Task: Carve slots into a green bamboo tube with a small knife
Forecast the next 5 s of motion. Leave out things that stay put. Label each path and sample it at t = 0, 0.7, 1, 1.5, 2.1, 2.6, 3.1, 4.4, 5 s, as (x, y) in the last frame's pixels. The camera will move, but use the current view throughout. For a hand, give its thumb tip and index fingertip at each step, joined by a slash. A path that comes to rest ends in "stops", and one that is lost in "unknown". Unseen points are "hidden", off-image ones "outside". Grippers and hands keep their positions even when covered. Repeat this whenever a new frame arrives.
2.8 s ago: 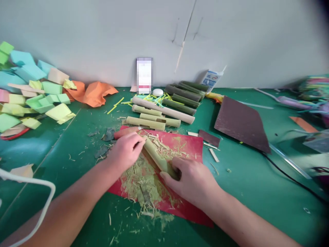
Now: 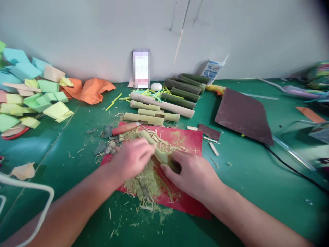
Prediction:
small folded sandpaper piece: hidden (134, 140) (136, 141) (135, 141) hidden hidden hidden (138, 140) (149, 155)
left hand: (152, 150)/(154, 151) (149, 144)/(151, 145) (148, 144)/(150, 145) (149, 144)/(150, 147) (152, 150)/(154, 151) (154, 152)/(154, 155) (153, 150)/(156, 150) (150, 145)/(152, 146) (152, 148)/(156, 145)

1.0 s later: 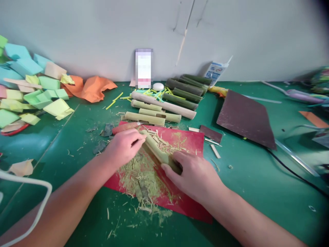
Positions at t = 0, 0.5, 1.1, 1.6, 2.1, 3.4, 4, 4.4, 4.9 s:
small folded sandpaper piece: (137, 141) (136, 141) hidden hidden hidden (140, 140) (150, 155) (136, 139) (138, 140)
left hand: (149, 145)/(151, 146) (151, 145)/(151, 148) (153, 150)/(155, 152) (155, 152)/(155, 156) (154, 151)/(157, 151) (151, 145)/(153, 147) (153, 149)/(157, 146) (150, 143)/(153, 143) (150, 144)/(154, 144)

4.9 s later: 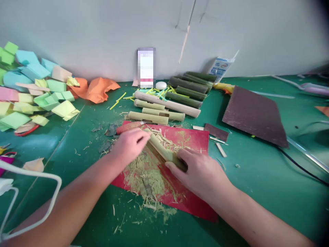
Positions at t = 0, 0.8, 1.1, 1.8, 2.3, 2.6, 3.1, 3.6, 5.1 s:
small folded sandpaper piece: (142, 139) (141, 138) (143, 139) (139, 136) (140, 137) (140, 137) (145, 143) hidden (167, 157)
left hand: (154, 143)/(157, 143) (153, 143)/(156, 141) (154, 143)/(157, 141) (154, 142)/(156, 144) (155, 143)/(158, 143) (155, 142)/(157, 142) (155, 145)/(159, 143) (154, 148)/(159, 145) (164, 160)/(167, 159)
right hand: (172, 162)/(182, 167) (171, 162)/(183, 167) (171, 163)/(182, 166) (171, 162)/(182, 167) (173, 161)/(181, 166) (172, 160)/(181, 166) (172, 159)/(181, 166) (171, 159)/(181, 165) (176, 159)/(172, 154)

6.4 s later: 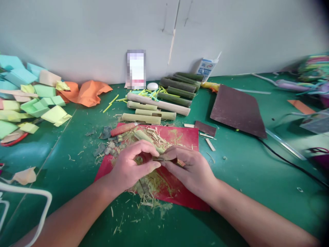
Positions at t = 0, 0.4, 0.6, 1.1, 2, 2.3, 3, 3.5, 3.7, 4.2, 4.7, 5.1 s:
small folded sandpaper piece: (161, 158) (136, 140) (136, 142) (140, 140) (142, 140) (138, 141) (140, 139) (138, 142) (138, 142) (135, 140) (140, 144) (144, 147)
left hand: (159, 163)/(158, 157) (141, 141)/(141, 141) (141, 140)/(143, 139) (143, 142)/(146, 138) (145, 146)/(147, 137) (144, 140)/(146, 140) (143, 141)/(147, 135) (145, 142)/(146, 139) (146, 142)/(147, 140) (142, 138)/(142, 140) (150, 146)/(150, 150) (151, 149)/(152, 146)
right hand: (164, 161)/(162, 164) (166, 157)/(167, 145) (164, 162)/(171, 159) (165, 162)/(173, 162) stops

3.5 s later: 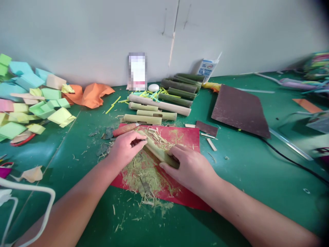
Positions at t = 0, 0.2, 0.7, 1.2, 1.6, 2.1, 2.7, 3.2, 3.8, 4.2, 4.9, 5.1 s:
small folded sandpaper piece: (139, 141) (139, 142) (136, 140) (141, 144) (145, 146) (144, 146) (134, 138) (134, 138) (134, 137) hidden hidden hidden
left hand: (145, 142)/(147, 139) (146, 141)/(148, 140) (143, 137)/(142, 140) (150, 146)/(150, 149) (152, 148)/(153, 145) (148, 146)/(152, 141) (144, 138)/(146, 139) (152, 147)/(154, 149) (147, 142)/(148, 145) (150, 145)/(152, 146) stops

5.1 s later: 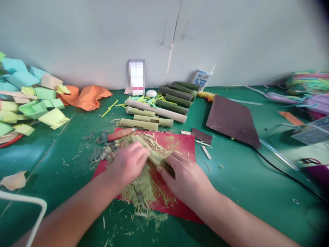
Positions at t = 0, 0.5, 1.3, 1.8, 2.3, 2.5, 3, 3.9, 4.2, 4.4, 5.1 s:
left hand: (146, 153)/(149, 152) (137, 142)/(139, 142) (141, 148)/(143, 149) (142, 148)/(143, 151) (142, 147)/(143, 149) (144, 151)/(146, 152) (142, 148)/(143, 151) (144, 149)/(145, 153) (135, 139)/(136, 142) (134, 137)/(135, 138) (141, 145)/(143, 145)

